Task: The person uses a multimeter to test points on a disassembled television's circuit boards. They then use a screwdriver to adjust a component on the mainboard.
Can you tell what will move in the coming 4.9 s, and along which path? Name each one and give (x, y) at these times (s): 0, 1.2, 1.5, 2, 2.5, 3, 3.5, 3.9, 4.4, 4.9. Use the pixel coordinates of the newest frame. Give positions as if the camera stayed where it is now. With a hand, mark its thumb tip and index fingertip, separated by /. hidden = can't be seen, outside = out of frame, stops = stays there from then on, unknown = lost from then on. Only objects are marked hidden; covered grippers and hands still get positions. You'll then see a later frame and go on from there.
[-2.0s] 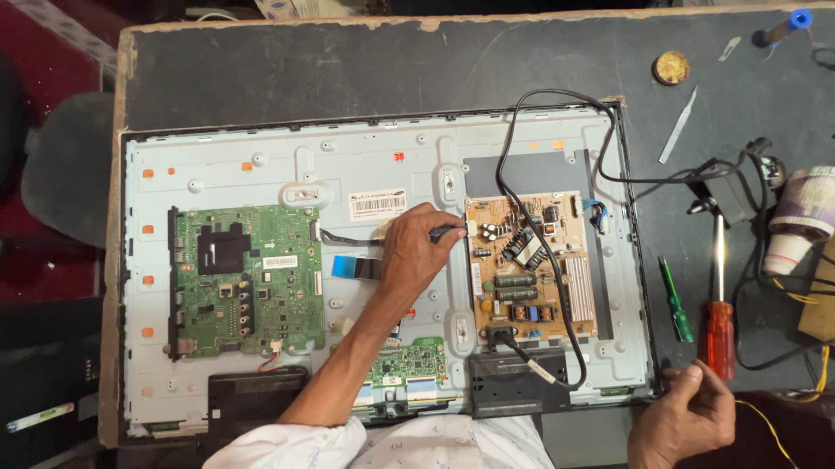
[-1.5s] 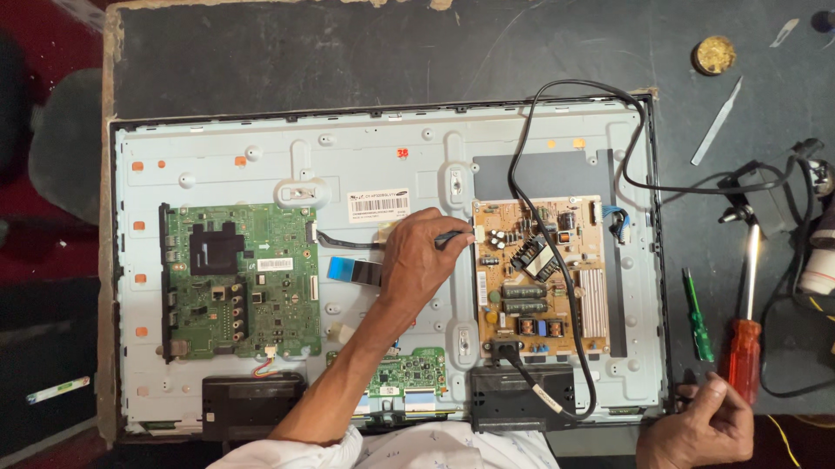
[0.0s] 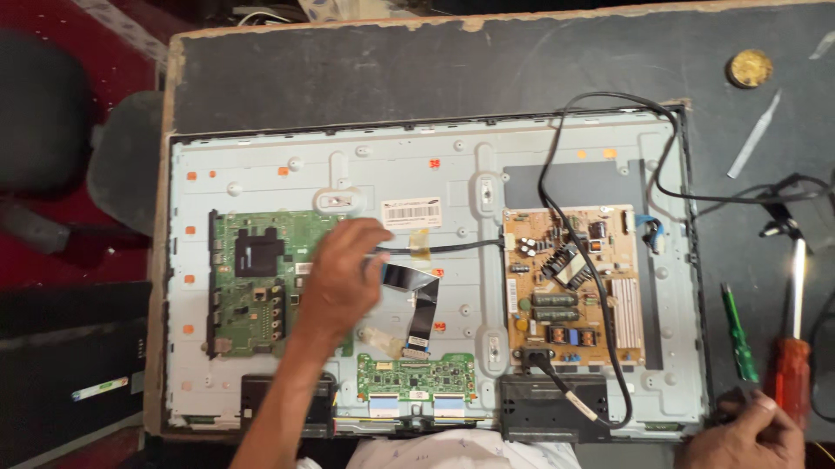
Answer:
left hand: (382, 258)/(386, 239) (502, 255)/(505, 236) (501, 254)/(504, 235) (501, 252)/(503, 233) (501, 253)/(504, 228) (500, 255)/(505, 233) (502, 256)/(506, 232) (503, 255)/(505, 232) (503, 253)/(507, 231) (509, 250)/(506, 233)
right hand: (762, 412)/(750, 405) (752, 407)/(740, 402) (752, 405)/(740, 402) (751, 406)/(741, 402) (753, 403)/(743, 399) (766, 392)/(748, 393) (769, 397)/(749, 394) (768, 396)/(748, 394) (768, 395)/(750, 393) (745, 382)/(747, 376)

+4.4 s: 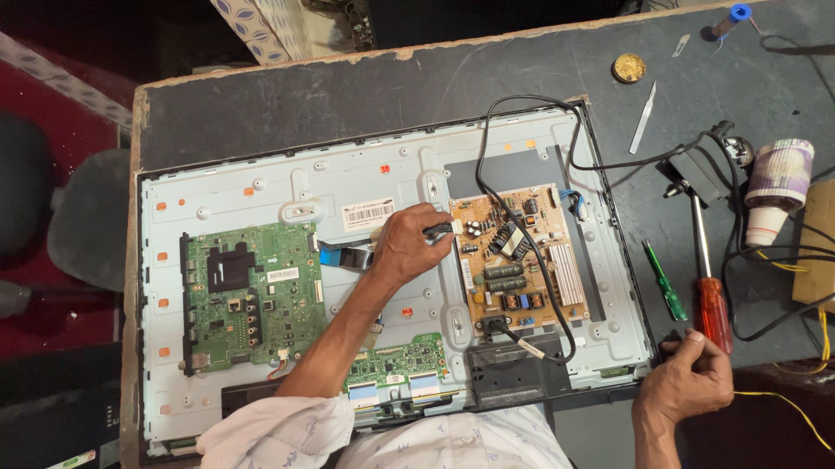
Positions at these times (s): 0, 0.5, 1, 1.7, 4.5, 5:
black wire harness with white connectors: (370, 242) (378, 240) (380, 238) (386, 239) (446, 409) (446, 409)
left hand: (449, 237)/(450, 218) (454, 235)/(450, 221) (457, 235)/(453, 223) (452, 232)/(451, 225) (354, 345)/(315, 311) (384, 326)/(349, 287)
right hand: (695, 336)/(681, 338) (672, 325)/(674, 321) (653, 312)/(657, 300) (648, 305)/(645, 306) unknown

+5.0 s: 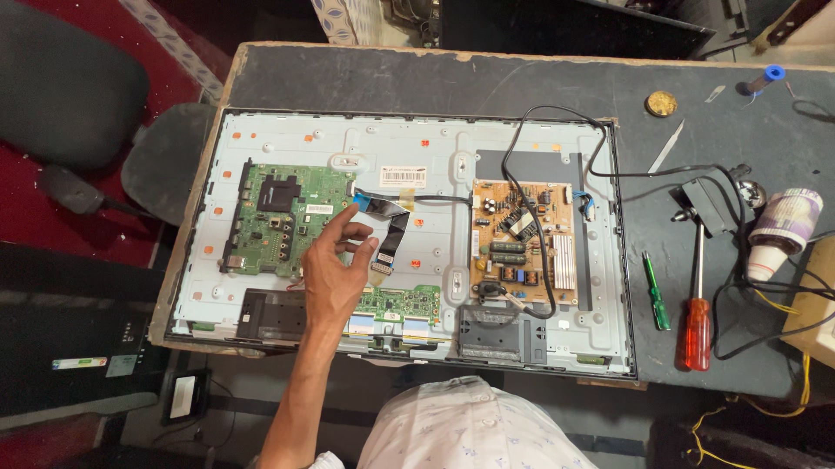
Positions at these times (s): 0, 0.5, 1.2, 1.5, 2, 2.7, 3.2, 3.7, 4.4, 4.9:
black wire harness with white connectors: (412, 198) (412, 198) (400, 187) (396, 185) (398, 182) (397, 183) (391, 188) (419, 199) stops
left hand: (375, 242)/(355, 204) (453, 222)/(453, 187) (465, 205)/(462, 191) (465, 205)/(463, 193) (461, 204)/(461, 191) (463, 204)/(463, 190) (458, 191)/(456, 180) (435, 157)/(430, 149) (384, 226)/(375, 208) (310, 320)/(292, 311)

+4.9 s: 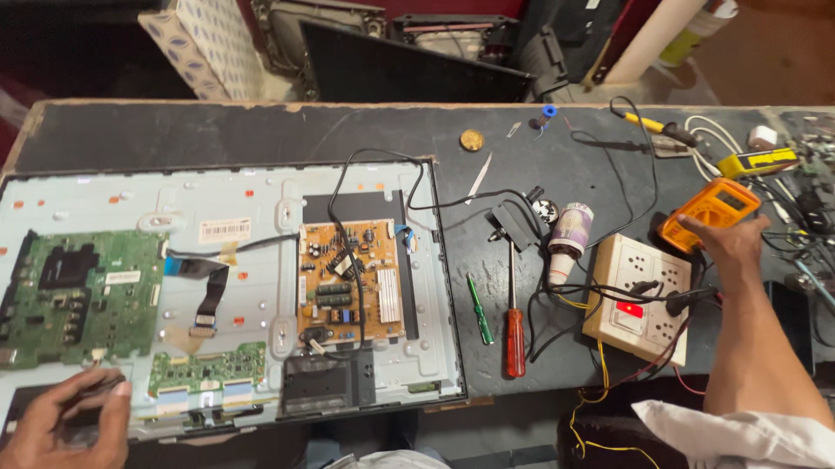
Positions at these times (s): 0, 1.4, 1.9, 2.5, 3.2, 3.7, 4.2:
orange digital multimeter: (710, 214) hidden outside (82, 423) (194, 177) (212, 173) (209, 175)
left hand: (124, 390)/(101, 384) (295, 386)/(285, 359) outside outside/(113, 391) (197, 158)/(206, 144) (213, 160)/(223, 145) (163, 205)/(128, 163)

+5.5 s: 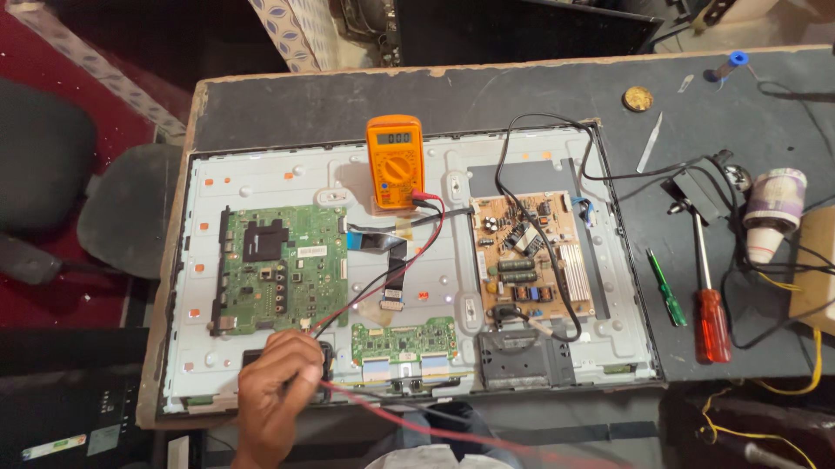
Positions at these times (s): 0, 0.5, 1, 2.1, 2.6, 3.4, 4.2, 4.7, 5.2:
red test probe with lead: (548, 456) (516, 298) (497, 272) (472, 259) (476, 256) (487, 251) (496, 250) stops
black test probe with lead: (450, 422) (471, 299) (415, 250) (426, 261) (426, 261) (424, 255) stops
left hand: (317, 371)/(312, 377) (465, 330)/(479, 290) (431, 243)/(435, 223) (436, 258)/(441, 234) (435, 260)/(441, 233) (427, 258)/(438, 226) stops
right hand: (738, 437)/(738, 432) (493, 363)/(505, 343) (485, 297)/(506, 267) (465, 244)/(478, 240) (468, 244)/(482, 241) (480, 234)/(489, 232) (483, 231)/(486, 236) stops

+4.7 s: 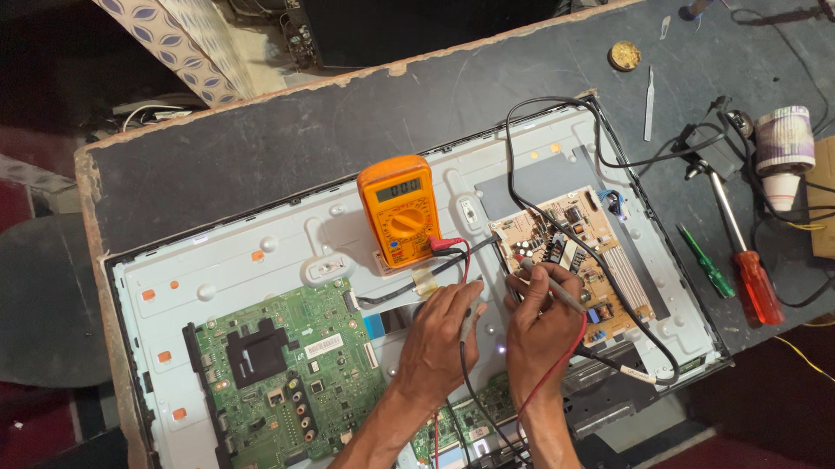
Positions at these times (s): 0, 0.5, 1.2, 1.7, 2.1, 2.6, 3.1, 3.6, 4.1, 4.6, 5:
red test probe with lead: (556, 287) (555, 286) (555, 269) (558, 264) (557, 268) (557, 278) (554, 273) stops
right hand: (536, 272)/(533, 271) (536, 269)/(532, 271) (536, 256)/(539, 261) (538, 251)/(541, 258) (538, 254)/(538, 259) (541, 264)/(537, 264) (539, 259)/(534, 257) stops

